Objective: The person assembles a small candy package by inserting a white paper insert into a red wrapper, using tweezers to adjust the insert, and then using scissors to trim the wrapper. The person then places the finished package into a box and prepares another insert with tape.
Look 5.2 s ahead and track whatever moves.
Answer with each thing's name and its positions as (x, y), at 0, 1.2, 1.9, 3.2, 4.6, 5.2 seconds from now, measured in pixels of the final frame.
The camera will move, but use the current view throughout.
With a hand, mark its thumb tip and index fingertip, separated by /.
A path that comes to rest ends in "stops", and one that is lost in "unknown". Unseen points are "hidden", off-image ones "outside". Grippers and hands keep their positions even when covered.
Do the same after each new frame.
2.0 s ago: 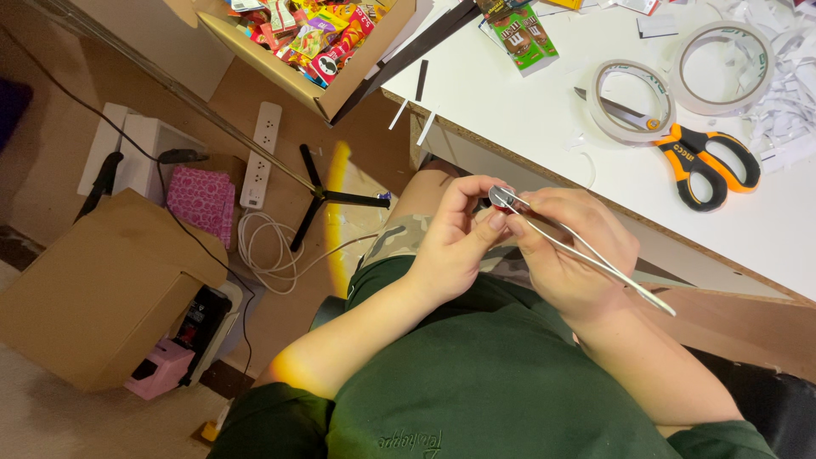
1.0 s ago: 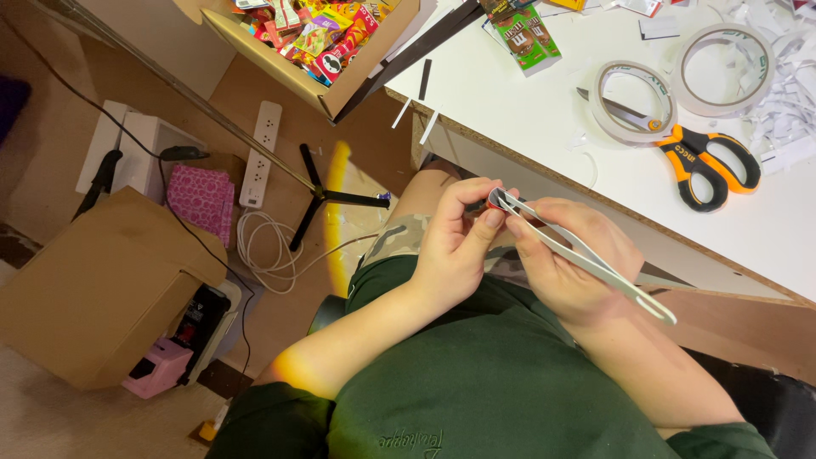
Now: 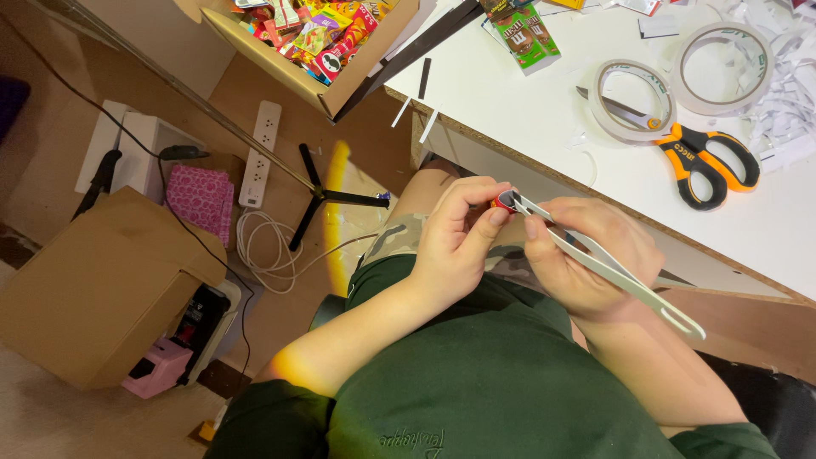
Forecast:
small red candy wrapper: (505, 203) (504, 206) (509, 210) (493, 200) (502, 199) (497, 181)
metal tweezers: (608, 268) (611, 268) (663, 232) (621, 123) (545, 113) (545, 113)
left hand: (501, 207)/(506, 184) (498, 210)/(507, 193) (497, 217)/(511, 201) (482, 188)/(500, 188) (491, 202)/(506, 186) (490, 190)/(495, 160)
right hand: (531, 209)/(554, 219) (529, 212)/(547, 223) (570, 216)/(588, 212) (581, 128)/(590, 119) (554, 158)/(520, 182) (502, 193)/(510, 175)

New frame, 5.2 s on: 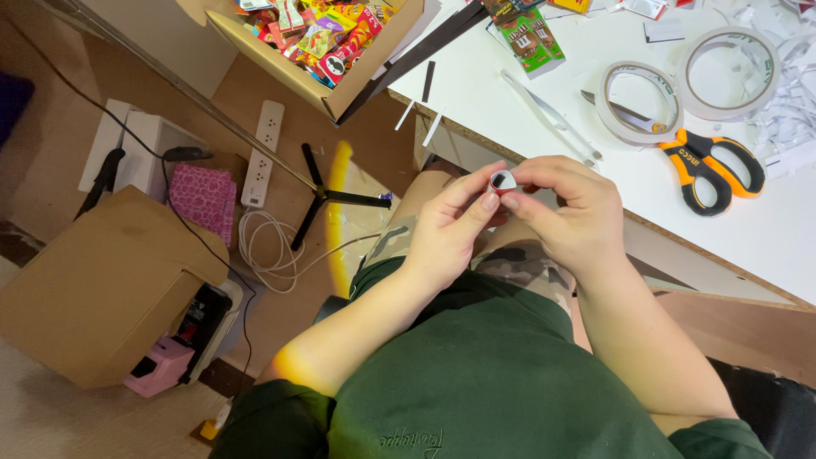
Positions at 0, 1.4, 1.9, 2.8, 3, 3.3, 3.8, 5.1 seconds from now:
small red candy wrapper: (501, 184) (502, 195) (498, 197) (490, 220) (492, 219) (491, 216) (494, 226) (491, 233)
left hand: (494, 192)/(499, 162) (498, 197)/(501, 179) (502, 202)/(500, 183) (488, 193)/(485, 204) (489, 192)/(488, 207) (492, 196)/(488, 206) (490, 201)/(486, 212) (488, 229)/(495, 234)
right hand: (506, 195)/(514, 177) (515, 194)/(516, 178) (505, 194)/(508, 193) (499, 202)/(498, 204) (503, 200)/(502, 208) (495, 210)/(503, 212) (503, 209)/(499, 223) (502, 220)/(505, 226)

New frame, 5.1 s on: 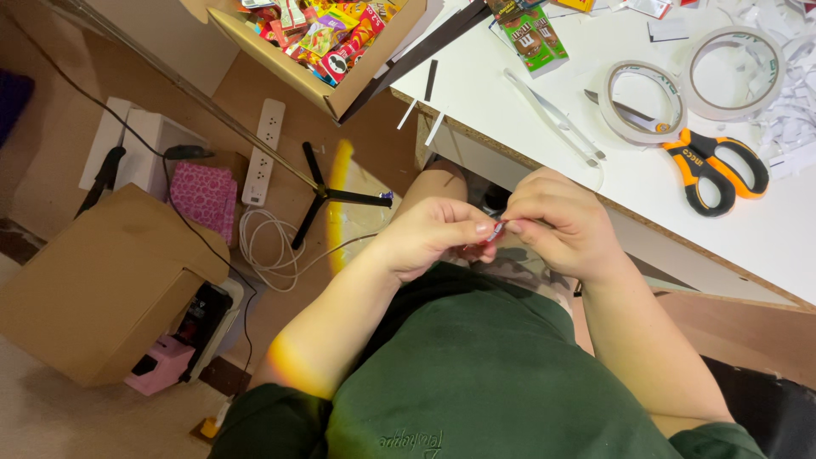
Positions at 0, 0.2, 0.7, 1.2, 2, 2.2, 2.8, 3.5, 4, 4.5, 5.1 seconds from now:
small red candy wrapper: (493, 232) (503, 224) (499, 222) (499, 223) (501, 216) (498, 206) (498, 210) (500, 211) (490, 204) (498, 209) (503, 212)
left hand: (491, 228)/(497, 233) (496, 232)/(499, 221) (500, 235)/(499, 213) (499, 238)/(491, 193) (484, 219)/(479, 189) (481, 210)/(476, 186) (479, 212)/(470, 188) (488, 208)/(481, 183) (490, 209)/(486, 195) (495, 212)/(492, 206) (491, 211)/(491, 214)
right hand: (505, 218)/(508, 225) (514, 211)/(511, 216) (498, 243)/(505, 192) (490, 234)/(501, 212) (490, 230)/(496, 200) (513, 203)/(507, 201) (484, 224)/(490, 194) (485, 215)/(491, 201) (485, 213)/(489, 193) (485, 218)/(499, 199) (486, 217)/(499, 204)

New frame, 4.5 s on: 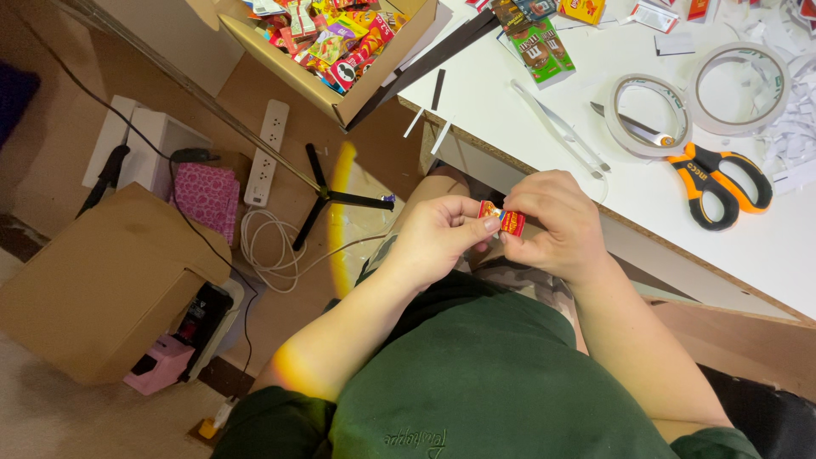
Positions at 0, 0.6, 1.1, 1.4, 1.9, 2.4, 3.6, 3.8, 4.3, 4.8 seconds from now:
small red candy wrapper: (502, 219) (507, 222) (503, 220) (504, 213) (501, 194) (498, 190) (507, 176) (506, 175) (468, 164) (467, 168)
orange and black scissors: (687, 163) (687, 163) (687, 163) (687, 163) (687, 163) (687, 163) (748, 148) (747, 136) (558, 213) (522, 220)
thin white tape roll: (648, 116) (648, 116) (648, 116) (648, 116) (649, 103) (580, 89) stops
left hand: (499, 222)/(496, 216) (496, 221)/(495, 224) (492, 219)/(490, 221) (512, 214)/(506, 200) (503, 205)/(498, 183) (498, 206)/(495, 180) (512, 193)/(505, 169) (512, 193)/(504, 166) (479, 182)/(464, 148) (465, 188)/(457, 158)
right hand: (489, 228)/(503, 210) (490, 228)/(503, 214) (492, 224)/(499, 210) (502, 235)/(510, 194) (637, 148)/(633, 127) (623, 141)/(622, 114) (736, 199)/(761, 151) (693, 196)/(726, 135) (542, 272)/(506, 221) (513, 274)/(494, 224)

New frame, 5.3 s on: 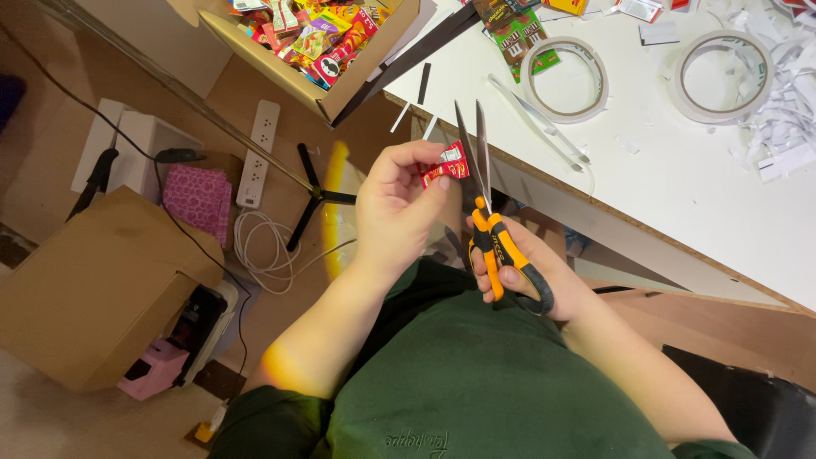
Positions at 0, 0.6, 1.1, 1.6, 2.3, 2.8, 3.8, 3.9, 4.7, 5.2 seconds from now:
small red candy wrapper: (444, 166) (450, 166) (445, 165) (446, 165) (445, 164) (446, 163) (434, 172) (433, 172) (448, 182) (451, 178)
orange and black scissors: (487, 219) (486, 220) (476, 224) (475, 224) (476, 222) (475, 220) (469, 205) (466, 206) (466, 213) (447, 209)
left hand: (448, 177)/(436, 152) (440, 163)/(446, 152) (426, 156)/(429, 156) (431, 155)/(429, 157) (431, 154)/(430, 155) (430, 155)/(428, 156) (437, 179)/(422, 158) (435, 176)/(421, 159) (465, 194)/(449, 173) (458, 193)/(447, 163)
right hand: (499, 276)/(472, 230) (495, 278)/(470, 227) (491, 288)/(464, 239) (492, 287)/(464, 238) (489, 285)/(468, 231) (483, 283)/(465, 232) (495, 258)/(467, 210) (498, 263)/(465, 209) (492, 274)/(472, 230) (491, 269)/(470, 244)

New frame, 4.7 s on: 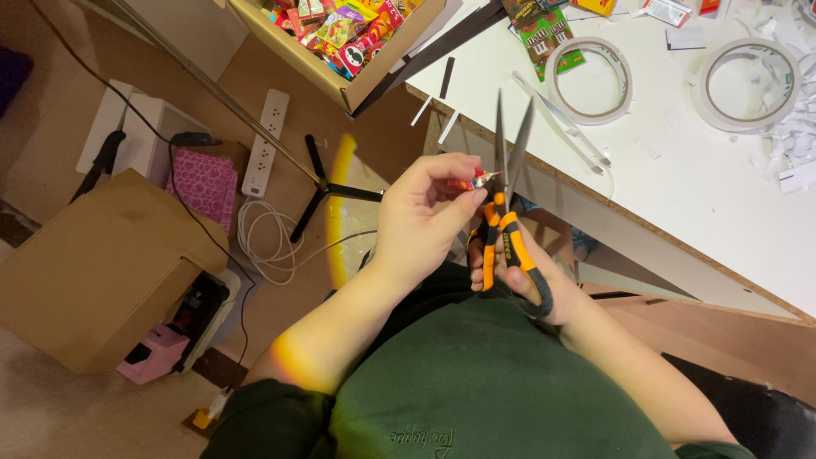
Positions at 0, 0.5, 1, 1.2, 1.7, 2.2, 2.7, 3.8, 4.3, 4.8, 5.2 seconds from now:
small red candy wrapper: (472, 181) (476, 177) (466, 154) (436, 122) outside stops
orange and black scissors: (504, 213) (512, 206) (498, 206) (497, 198) (481, 154) (479, 137) (591, 88) outside stops
left hand: (487, 193)/(471, 172) (480, 193)/(470, 161) (448, 168)/(447, 138) (418, 137)/(417, 133) (305, 38)/(311, 39) (276, 22)/outside (407, 74)/(410, 59) (536, 131)/(547, 105) (533, 128)/(546, 101) (531, 103)/(543, 69) (547, 81)/(539, 52)
right hand: (508, 275)/(487, 231) (511, 270)/(488, 244) (512, 268)/(474, 214) (508, 266)/(477, 208) (496, 243)/(492, 178) (496, 237)/(493, 173) (601, 192)/(624, 121) (625, 132)/(616, 103) (594, 117)/(590, 107) (563, 126)/(564, 101) (570, 127)/(571, 108)

